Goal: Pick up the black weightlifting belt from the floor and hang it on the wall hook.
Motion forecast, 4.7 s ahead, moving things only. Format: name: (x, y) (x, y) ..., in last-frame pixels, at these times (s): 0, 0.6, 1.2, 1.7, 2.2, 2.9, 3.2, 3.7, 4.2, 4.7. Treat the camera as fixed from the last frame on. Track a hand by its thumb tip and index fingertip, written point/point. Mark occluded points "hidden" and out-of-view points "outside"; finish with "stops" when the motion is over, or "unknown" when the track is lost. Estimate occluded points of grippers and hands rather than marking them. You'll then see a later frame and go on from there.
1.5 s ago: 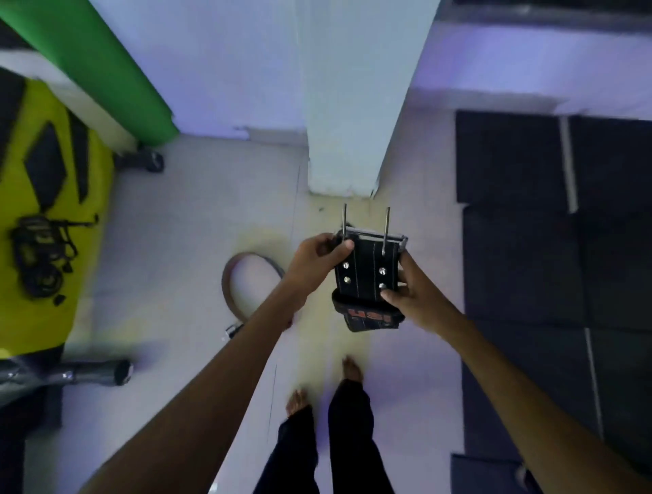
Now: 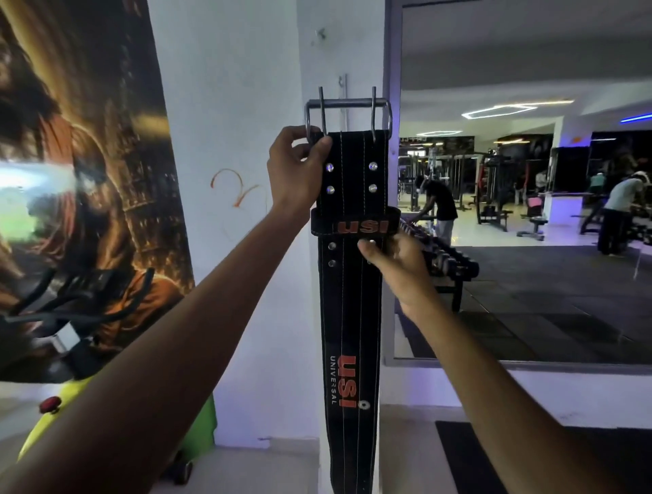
black USI weightlifting belt: (350, 336) (343, 332) (338, 324) (336, 325) (335, 330) (344, 324) (343, 321) (343, 334) (365, 327) (369, 314)
left hand: (326, 142)/(317, 139) (315, 132)/(308, 131) (299, 118)/(293, 116) (303, 128)/(296, 128) (295, 196)/(303, 182) (328, 311)/(334, 309) (332, 326)/(337, 318) (273, 208)/(281, 215) (340, 164)/(336, 150) (347, 188)/(348, 182)
right hand: (359, 243)/(362, 235) (344, 312)/(353, 320) (336, 353)/(343, 357) (338, 110)/(342, 111) (332, 122)/(333, 127) (345, 116)/(346, 120) (344, 108)/(347, 114) (351, 125)/(379, 125) (372, 147)/(377, 144) (377, 177)/(385, 170)

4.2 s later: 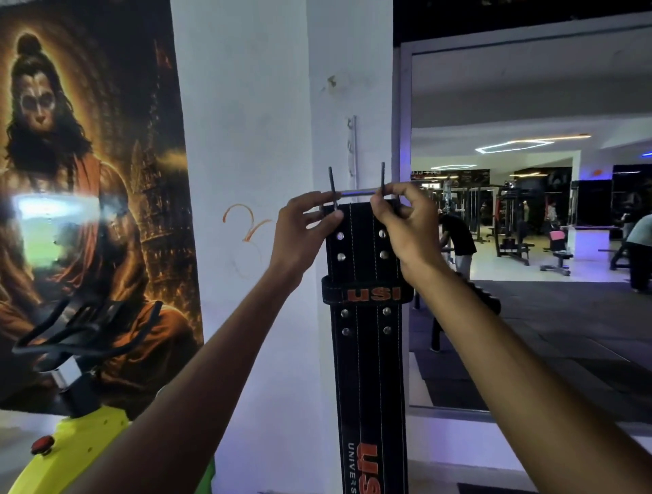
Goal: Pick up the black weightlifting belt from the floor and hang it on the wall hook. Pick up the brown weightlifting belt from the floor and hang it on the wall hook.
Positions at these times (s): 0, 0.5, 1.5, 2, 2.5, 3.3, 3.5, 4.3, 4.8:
black USI weightlifting belt: (369, 387) (374, 370) (355, 296) (359, 296) (357, 298) (356, 310) stops
left hand: (340, 211)/(336, 197) (350, 232)/(351, 226) (340, 204)/(338, 200) (343, 208)/(339, 201) (343, 207)/(334, 202) (327, 244)/(326, 234) (315, 283)/(315, 272) outside outside
right hand: (373, 195)/(378, 192) (382, 222)/(389, 214) (354, 201)/(361, 193) (357, 206)/(368, 194) (357, 202)/(362, 205) (354, 247)/(357, 232) (349, 285)/(352, 271) outside outside

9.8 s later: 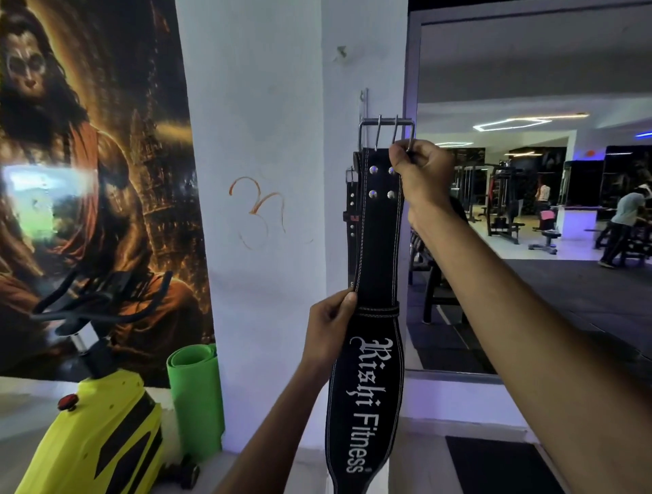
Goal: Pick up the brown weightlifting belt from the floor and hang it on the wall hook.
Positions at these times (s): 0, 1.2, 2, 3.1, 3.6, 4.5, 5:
brown and black Rishi Fitness belt: (371, 346) (388, 352) (402, 370) (385, 287) (363, 243) (361, 214) (361, 215)
left hand: (353, 297)/(367, 297) (358, 306)/(365, 318) (376, 190)/(383, 179) (375, 175)/(367, 159) (361, 157)/(356, 145) (356, 130)/(353, 122) (356, 132)/(350, 124)
right hand: (392, 153)/(393, 149) (398, 150)/(400, 147) (399, 185)/(397, 175) (387, 169)/(401, 147) (369, 153)/(379, 137) (364, 126)/(371, 115) (363, 128)/(370, 121)

